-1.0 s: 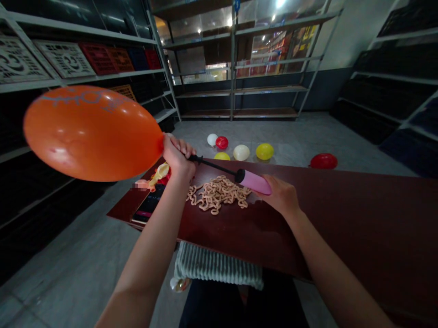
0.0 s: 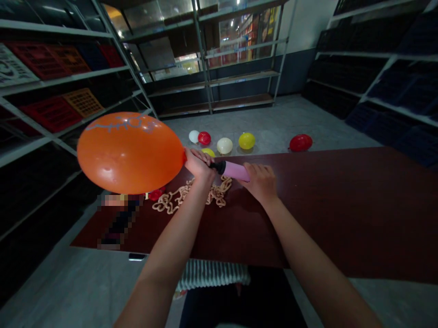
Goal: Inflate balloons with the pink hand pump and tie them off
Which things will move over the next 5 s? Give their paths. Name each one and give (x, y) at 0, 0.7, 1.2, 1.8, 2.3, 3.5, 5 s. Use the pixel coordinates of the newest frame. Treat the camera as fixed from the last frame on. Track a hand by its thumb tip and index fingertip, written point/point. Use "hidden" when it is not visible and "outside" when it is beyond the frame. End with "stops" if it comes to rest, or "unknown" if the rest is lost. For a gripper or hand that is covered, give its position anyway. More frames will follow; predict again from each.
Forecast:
orange printed balloon: (130, 153) (93, 177) (100, 163) (129, 156) (93, 171) (119, 157) (88, 167)
pink hand pump: (234, 170) (232, 173) (224, 179) (225, 175) (236, 173) (227, 178) (231, 179)
left hand: (187, 146)/(197, 159) (142, 160)/(154, 171) (150, 154)/(166, 170) (173, 147)/(184, 165) (149, 155)/(160, 170) (171, 151)/(186, 171) (152, 150)/(171, 170)
right hand: (240, 176)/(244, 166) (240, 177)/(244, 166) (228, 185)/(233, 173) (230, 180)/(236, 169) (245, 176)/(248, 164) (230, 185)/(236, 174) (234, 186)/(239, 174)

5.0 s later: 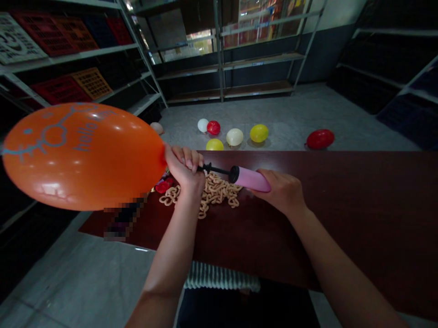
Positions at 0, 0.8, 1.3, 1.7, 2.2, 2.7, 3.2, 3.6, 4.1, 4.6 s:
orange printed balloon: (85, 157) (114, 153) (107, 165) (74, 165) (126, 131) (112, 156) (110, 161) (100, 166) (126, 77) (158, 102)
pink hand pump: (247, 178) (243, 175) (249, 173) (251, 173) (245, 180) (241, 176) (248, 174) (254, 173) (254, 171) (256, 168)
left hand: (161, 139)/(181, 164) (177, 143)/(193, 164) (166, 149)/(174, 163) (139, 144)/(163, 163) (189, 138)/(207, 164) (181, 142)/(198, 164) (168, 147)/(180, 163) (163, 147)/(174, 162) (207, 107)/(221, 137) (220, 116)/(229, 139)
right hand: (250, 186)/(257, 172) (248, 181)/(255, 168) (258, 179)/(264, 167) (253, 181)/(262, 168) (246, 189)/(253, 173) (245, 184)/(252, 170) (254, 181)/(261, 168) (259, 180)/(266, 167) (253, 180)/(262, 171) (257, 178)/(265, 169)

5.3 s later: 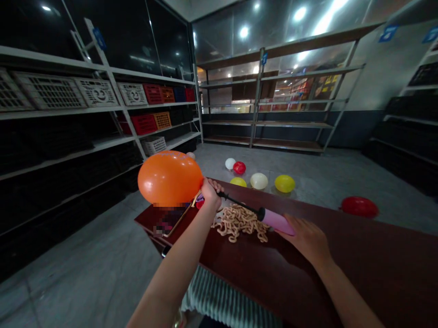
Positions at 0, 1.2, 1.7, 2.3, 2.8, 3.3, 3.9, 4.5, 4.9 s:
orange printed balloon: (170, 179) (234, 133) (182, 156) (182, 144) (247, 133) (202, 131) (166, 169) (235, 120) (250, 131)
pink hand pump: (271, 219) (289, 209) (275, 216) (278, 215) (290, 208) (280, 210) (269, 217) (290, 208) (293, 205)
left hand: (207, 176)/(211, 186) (270, 161)/(276, 176) (219, 165)/(223, 177) (223, 154)/(229, 166) (276, 162)/(282, 176) (242, 158)/(246, 170) (208, 169)/(212, 179) (268, 142)/(272, 160) (283, 157)/(287, 172)
right hand: (279, 228)/(283, 217) (287, 219)/(296, 212) (279, 227)/(286, 216) (280, 224)/(287, 216) (288, 217)/(294, 213) (281, 222)/(288, 212) (274, 227)/(280, 217) (288, 216)/(298, 212) (291, 214)/(301, 210)

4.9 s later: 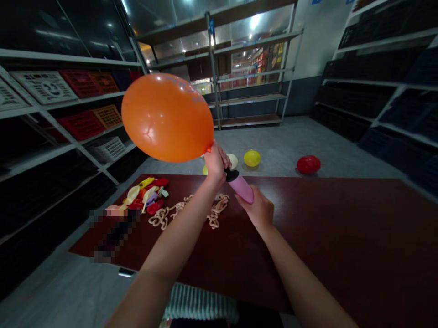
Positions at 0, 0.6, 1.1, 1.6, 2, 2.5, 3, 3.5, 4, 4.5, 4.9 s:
orange printed balloon: (168, 118) (73, 134) (79, 157) (134, 94) (159, 120) (69, 130) (86, 170) (114, 104) (167, 116) (84, 133) (83, 170)
pink hand pump: (240, 185) (229, 193) (225, 196) (239, 187) (238, 186) (230, 191) (222, 196) (235, 187) (238, 184) (229, 193) (223, 197)
left hand: (216, 140)/(220, 156) (156, 144)/(161, 159) (148, 154)/(153, 167) (197, 127)/(206, 149) (210, 140)/(215, 157) (161, 145)/(168, 160) (150, 162)/(151, 173) (185, 129)/(187, 146) (215, 140)/(218, 157) (169, 145)/(171, 159) (151, 162)/(151, 173)
right hand: (238, 194)/(248, 187) (232, 203)/(239, 192) (228, 206)/(235, 195) (236, 197)/(245, 189) (237, 195)/(245, 188) (234, 200)/(240, 190) (227, 205)/(233, 194) (234, 197)/(243, 189) (237, 194)/(245, 187) (230, 202)/(237, 191) (227, 207)/(233, 195)

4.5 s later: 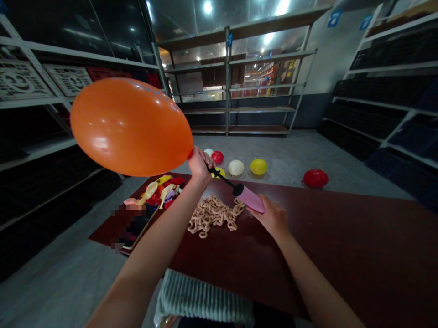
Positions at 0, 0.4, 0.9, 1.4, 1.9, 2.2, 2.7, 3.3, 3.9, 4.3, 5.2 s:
orange printed balloon: (131, 127) (120, 160) (152, 105) (202, 119) (142, 118) (114, 134) (123, 132) (219, 95) (140, 106) (101, 162) (218, 111)
pink hand pump: (248, 197) (241, 201) (252, 193) (258, 190) (249, 195) (242, 199) (243, 199) (262, 191) (249, 195) (241, 201) (259, 192)
left hand: (198, 145)/(201, 159) (177, 159)/(178, 169) (207, 129)/(210, 145) (242, 145)/(246, 160) (208, 144)/(213, 158) (180, 152)/(182, 164) (181, 145)/(187, 159) (254, 143)/(256, 160) (204, 139)/(208, 155) (174, 158)/(177, 169) (252, 145)/(253, 160)
right hand: (249, 205)/(256, 196) (244, 211)/(250, 200) (252, 204)/(259, 196) (257, 199)/(263, 193) (250, 205)/(257, 196) (246, 210)/(252, 199) (247, 210)/(253, 200) (259, 198)/(266, 194) (251, 207)/(258, 195) (246, 211)/(251, 200) (260, 200)/(264, 196)

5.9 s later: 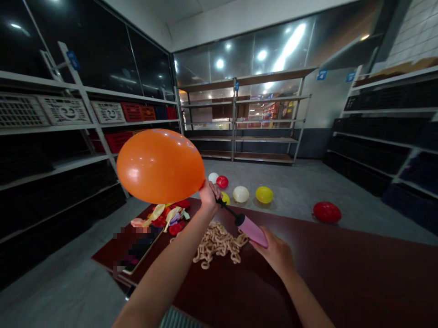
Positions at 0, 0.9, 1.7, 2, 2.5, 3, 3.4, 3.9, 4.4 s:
orange printed balloon: (161, 166) (161, 150) (186, 188) (147, 174) (140, 172) (211, 173) (255, 176) (250, 186) (252, 185)
pink hand pump: (249, 228) (254, 228) (258, 246) (253, 249) (194, 224) (192, 226) stops
left hand: (208, 176)/(211, 189) (210, 171)/(216, 187) (226, 199)/(230, 218) (193, 188)/(197, 208) (173, 200)/(166, 216) (200, 221)/(200, 221) (238, 223)/(237, 226) (249, 226)/(249, 229) (256, 233)/(256, 232)
right hand: (253, 239)/(258, 228) (256, 238)/(260, 227) (245, 240)/(243, 225) (239, 244)/(236, 231) (179, 243)/(170, 241) (206, 226)/(190, 212) (247, 223)/(240, 211) (257, 224)/(252, 225) (255, 226)/(251, 227)

